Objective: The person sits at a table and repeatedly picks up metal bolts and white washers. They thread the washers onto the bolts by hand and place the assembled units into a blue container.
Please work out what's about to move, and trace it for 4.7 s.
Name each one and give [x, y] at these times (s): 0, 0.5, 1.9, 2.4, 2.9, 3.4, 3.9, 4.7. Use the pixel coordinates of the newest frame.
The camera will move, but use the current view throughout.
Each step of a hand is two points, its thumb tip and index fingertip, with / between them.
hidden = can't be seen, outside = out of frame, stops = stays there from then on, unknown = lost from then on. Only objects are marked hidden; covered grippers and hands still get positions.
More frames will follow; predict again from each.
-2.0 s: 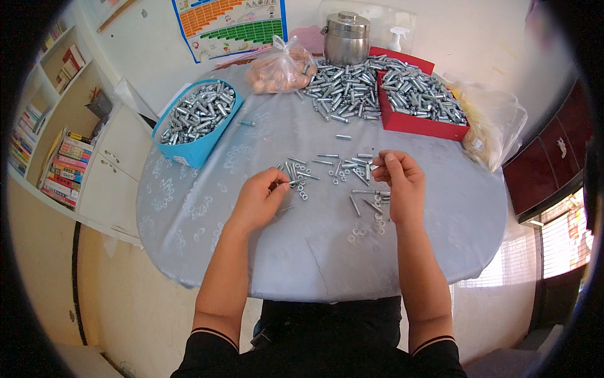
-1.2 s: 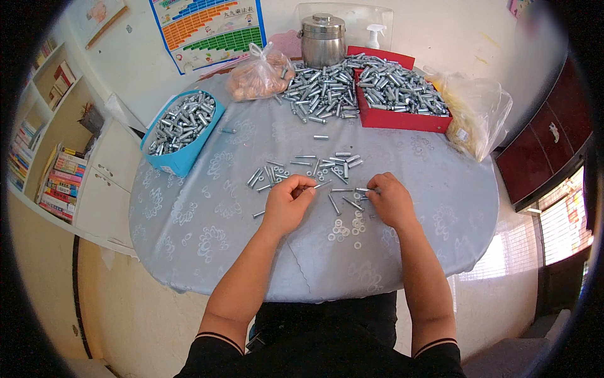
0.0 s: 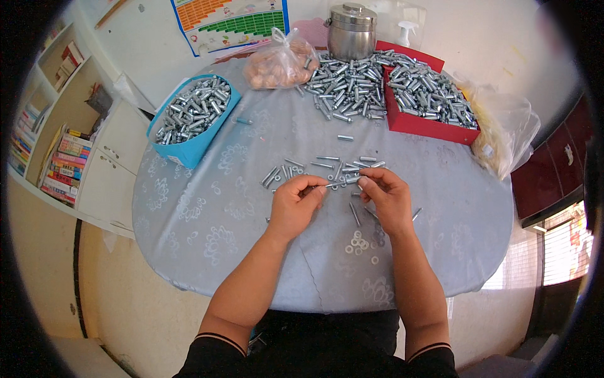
steel bolt: [330, 185] [332, 188] [330, 192] [345, 205] [348, 205] [339, 195] [340, 197] [336, 193]
steel expansion sleeve: [353, 180] [345, 185] [332, 192] [348, 206] [350, 205] [341, 195] [342, 199] [339, 194]
flat washer: hidden hidden [360, 232] [363, 209] [362, 205] [350, 195] [351, 197] [348, 192]
small hex nut: hidden hidden hidden hidden hidden hidden [374, 184] [359, 179]
left hand: [322, 190]/[325, 185] [324, 192]/[328, 184] [322, 192]/[327, 184] [336, 203]/[342, 198] [338, 204]/[344, 199] [330, 196]/[335, 189] stops
right hand: [362, 180]/[361, 173] [356, 188]/[354, 181] [364, 231]/[366, 226] [367, 208]/[368, 208] [367, 205]/[365, 204] [379, 182]/[378, 177] [380, 170]/[379, 169] [364, 181]/[363, 177]

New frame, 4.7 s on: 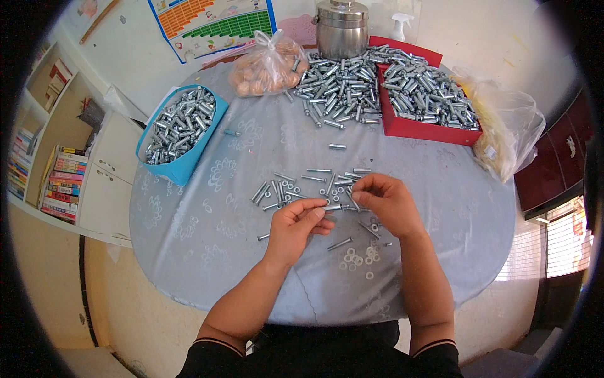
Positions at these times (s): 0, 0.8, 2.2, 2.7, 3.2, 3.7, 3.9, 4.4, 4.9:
small hex nut: [353, 193] [345, 203] [348, 192] [342, 200] [350, 210] [346, 206] stops
right hand: [358, 195]/[357, 190] [350, 204]/[348, 202] [352, 196]/[356, 191] [344, 205]/[347, 196] [348, 198]/[354, 215] [349, 209]/[352, 208] [348, 208]/[351, 211] [346, 208]/[348, 210] [350, 201]/[350, 209]

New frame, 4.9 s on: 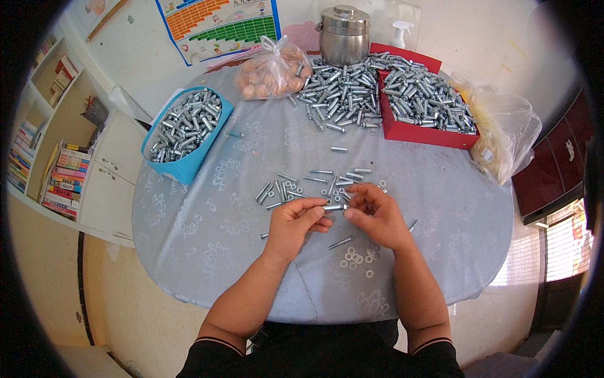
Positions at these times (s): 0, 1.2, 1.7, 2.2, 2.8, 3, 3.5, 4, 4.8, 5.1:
steel bolt: [332, 185] [332, 185] [332, 185] [332, 185] [329, 184] [327, 185] [328, 204] [332, 205] [325, 196] [323, 200]
steel expansion sleeve: hidden hidden [370, 202] [370, 202] [371, 202] [370, 202] [360, 199] [352, 203] [328, 195] [327, 199]
right hand: [350, 201]/[350, 209] [349, 209]/[349, 207] [395, 169]/[382, 162] [396, 172]/[389, 172] [373, 205]/[374, 196] [372, 205]/[372, 198] [363, 204]/[361, 194] [357, 209]/[355, 199] [384, 189]/[382, 187] [380, 219]/[379, 213]

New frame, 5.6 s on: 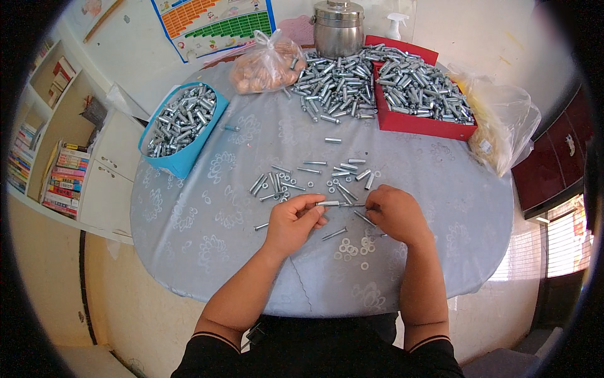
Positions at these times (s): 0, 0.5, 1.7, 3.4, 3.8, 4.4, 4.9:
steel bolt: [327, 204] [332, 203] [291, 172] [298, 176] [305, 183] [312, 188] [314, 194]
steel expansion sleeve: [329, 204] [334, 202] [293, 171] [297, 175] [305, 182] [313, 188] [316, 194]
flat washer: [367, 208] [351, 202] [304, 168] [308, 172] [318, 181] [325, 187] [328, 195]
small hex nut: hidden [324, 195] [324, 195] [321, 197] [332, 183] [331, 187] [333, 194]
left hand: [320, 209]/[324, 199] [324, 208]/[329, 198] [287, 178]/[290, 169] [287, 181]/[292, 173] [298, 187]/[303, 178] [302, 191]/[309, 184] [305, 198]/[312, 190]
right hand: [372, 210]/[375, 207] [356, 204]/[358, 202] [332, 177]/[329, 171] [324, 202]/[328, 195] [335, 183]/[334, 178] [332, 192]/[331, 184] [335, 190]/[336, 195]

